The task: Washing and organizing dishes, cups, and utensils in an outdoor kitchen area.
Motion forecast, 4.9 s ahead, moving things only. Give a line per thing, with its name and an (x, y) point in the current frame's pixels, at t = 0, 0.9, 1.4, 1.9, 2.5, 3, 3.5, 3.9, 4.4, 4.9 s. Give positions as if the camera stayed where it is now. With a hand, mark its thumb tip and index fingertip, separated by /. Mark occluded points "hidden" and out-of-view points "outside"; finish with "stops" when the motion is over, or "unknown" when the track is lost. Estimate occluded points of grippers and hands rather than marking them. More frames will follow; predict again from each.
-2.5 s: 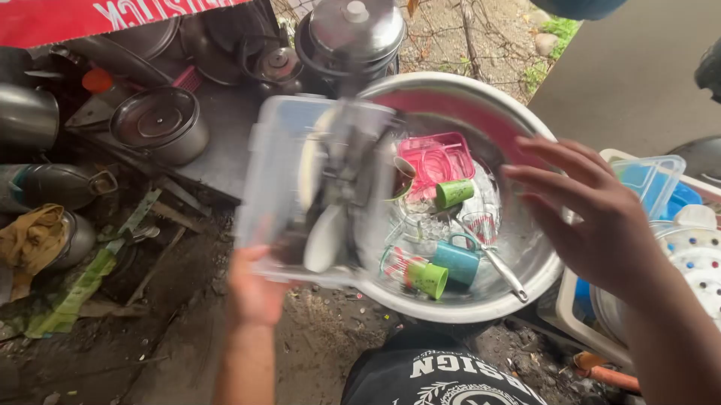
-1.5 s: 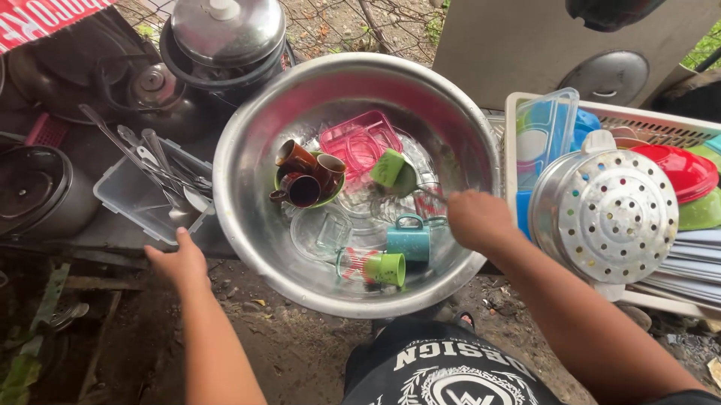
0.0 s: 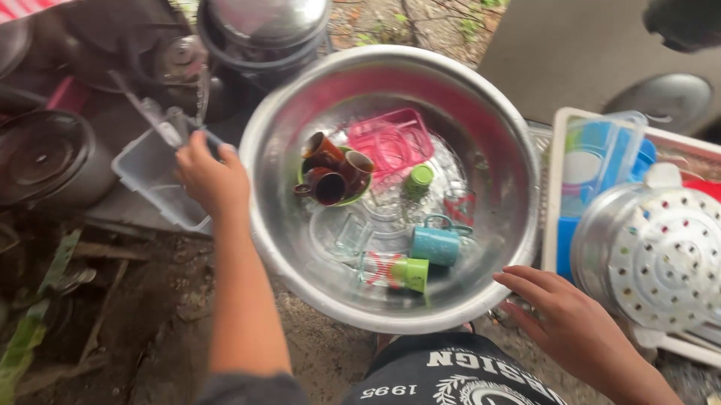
pink plastic food container: (389, 144) (389, 144) (393, 133) (328, 140) (293, 222) (298, 205) (314, 198) (362, 190) (635, 153) outside
round translucent plastic lid: (337, 234) (337, 234) (337, 234) (337, 234) (357, 228) (359, 222) (402, 194) (482, 199) outside outside
left hand: (226, 148)/(201, 134) (400, 202)/(395, 193) (406, 158)/(405, 154) (314, 173)/(316, 157) (297, 262)/(294, 247) (303, 247)/(306, 237) (313, 242)/(317, 228) (372, 228)/(367, 215) (620, 228)/(621, 207) outside
right hand: (498, 311)/(494, 271) (521, 323)/(516, 293) (534, 334)/(530, 308) (394, 232)/(391, 222) (367, 232)/(377, 230) (371, 228)/(384, 221) (420, 203)/(419, 181) (493, 225)/(491, 207) outside (694, 312)/outside

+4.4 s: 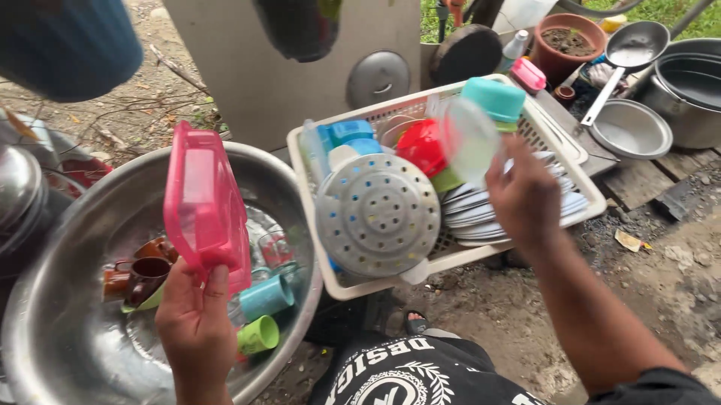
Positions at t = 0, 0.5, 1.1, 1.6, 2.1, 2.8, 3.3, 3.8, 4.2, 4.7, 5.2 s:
pink plastic food container: (207, 205) (336, 126) (454, 125) (432, 133) (432, 133) (432, 133) (432, 133) (432, 133) (432, 133) (432, 133) (434, 170)
round translucent plastic lid: (470, 141) (443, 204) (446, 214) stops
white dish basket full of dishes: (445, 186) (445, 186) (445, 186) (445, 186) (445, 186) (432, 186) (433, 183) (438, 181) (427, 179) (424, 183) (433, 184)
perforated metal steamer pot: (377, 214) (377, 214) (377, 214) (377, 214) (377, 214) (377, 214) (376, 224) (374, 221) (382, 114) (412, 121) (417, 120)
yellow oval lidded dish: hidden (440, 234) (440, 234) (440, 234) (440, 234) (440, 234) (440, 234) (440, 234) (440, 234) (440, 234) (396, 229)
left hand: (222, 268)/(217, 251) (349, 190)/(350, 177) (427, 137)/(430, 132) (332, 260)/(320, 246) (347, 294)/(329, 279) (313, 227)/(324, 220) (310, 231)/(322, 223) (315, 240)/(305, 227) (296, 138)/(314, 140) (366, 137)/(348, 136) (324, 171)/(287, 169)
right hand: (493, 161)/(500, 140) (435, 239)/(445, 199) (493, 109)/(491, 95) (476, 160)/(487, 129) (537, 155)/(544, 146) (556, 157)/(560, 163) (555, 154)/(563, 165) (562, 154)/(568, 161) (560, 153)/(566, 158) (559, 153)/(562, 157) (558, 152)/(557, 163)

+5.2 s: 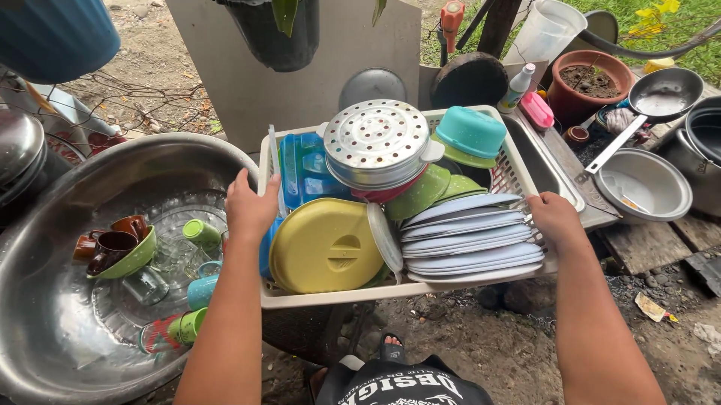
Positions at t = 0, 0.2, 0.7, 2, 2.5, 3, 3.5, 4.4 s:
pink plastic food container: (383, 194) (377, 199) (392, 221) outside outside outside hidden hidden
round translucent plastic lid: (384, 237) (381, 241) (379, 265) outside outside outside outside outside
white dish basket full of dishes: (400, 208) (396, 214) (389, 235) outside outside outside outside outside
perforated metal steamer pot: (377, 142) (372, 147) (384, 164) outside outside outside outside outside
yellow oval lidded dish: (328, 245) (324, 250) (316, 271) outside outside outside outside outside
small blue plastic container: (268, 247) (266, 250) (274, 243) outside outside outside outside outside
left hand: (276, 177)/(247, 171) (271, 190)/(251, 200) (260, 202)/(256, 207) outside outside outside outside (260, 320)/(250, 313)
right hand: (530, 196)/(532, 208) (520, 184)/(524, 204) (535, 219)/(531, 238) outside outside unknown

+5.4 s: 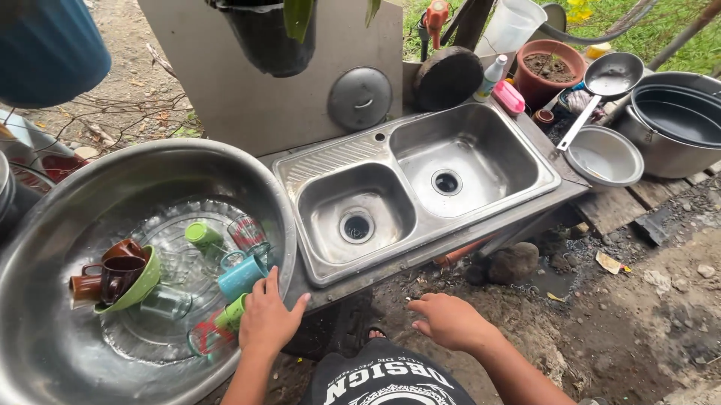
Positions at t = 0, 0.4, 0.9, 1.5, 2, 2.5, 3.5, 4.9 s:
teal mug: (241, 278) (241, 278) (241, 278) (241, 270) (324, 295) outside outside outside
green cup nested in red-patterned glass: (220, 326) (220, 326) (242, 313) (270, 307) (207, 260) (307, 280) outside outside
left hand: (306, 297)/(270, 270) (303, 294)/(270, 270) (234, 309)/(227, 299) (251, 337)/(231, 307) (171, 259)/(203, 266) (322, 288)/(339, 289) outside outside
right hand: (415, 327)/(409, 308) (402, 313)/(395, 295) (319, 306)/(318, 295) (226, 289)/(258, 249) (338, 303)/(322, 288) outside outside unknown

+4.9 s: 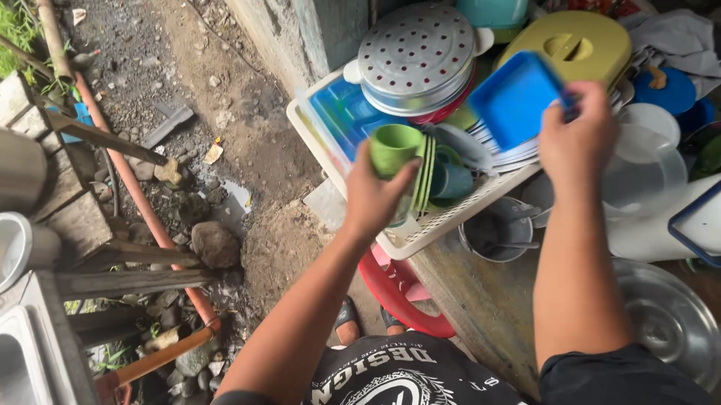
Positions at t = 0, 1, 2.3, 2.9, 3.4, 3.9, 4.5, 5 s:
green cup nested in red-patterned glass: (395, 169) (438, 199) (428, 208) stops
small blue plastic container: (519, 99) (440, 98) (421, 33) (469, 44) hidden hidden hidden hidden
left hand: (416, 161)/(387, 138) (428, 221)/(406, 185) (238, 392)/(230, 379) outside/(205, 398) outside outside outside outside
right hand: (553, 108)/(565, 90) (439, 122)/(468, 94) (421, 64)/(441, 27) (487, 58)/(520, 23) outside outside outside outside

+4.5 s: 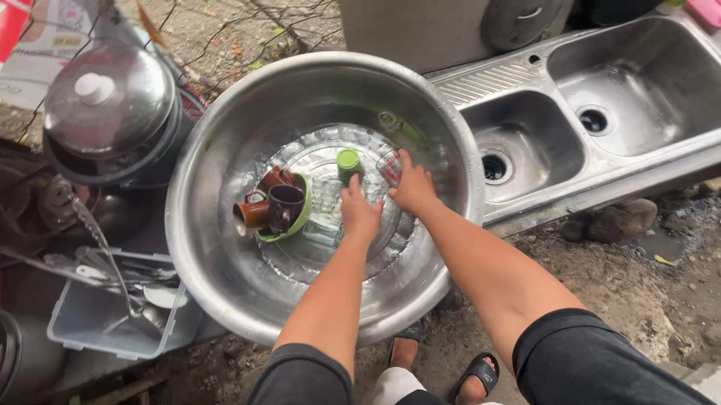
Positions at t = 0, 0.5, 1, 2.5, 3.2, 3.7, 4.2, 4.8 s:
red-patterned drinking glass: (393, 170) (499, 222) outside hidden hidden hidden hidden hidden
clear drinking glass: (324, 233) (324, 233) (324, 233) (324, 233) (324, 233) (345, 245) (309, 287) (681, 310)
small clear glass: (358, 194) (382, 201) outside hidden hidden hidden hidden hidden
small round clear glass: hidden hidden hidden hidden hidden (363, 211) (357, 209) outside
left hand: (382, 203)/(354, 174) (406, 202)/(379, 187) outside outside (377, 250)/(355, 211) (353, 247)/(335, 236) (279, 288)/(309, 275) (684, 296)/(682, 288)
right hand: (391, 194)/(405, 147) (510, 227)/(522, 207) outside outside (706, 323)/(711, 306) (354, 225)/(350, 192) (374, 198)/(372, 203) outside

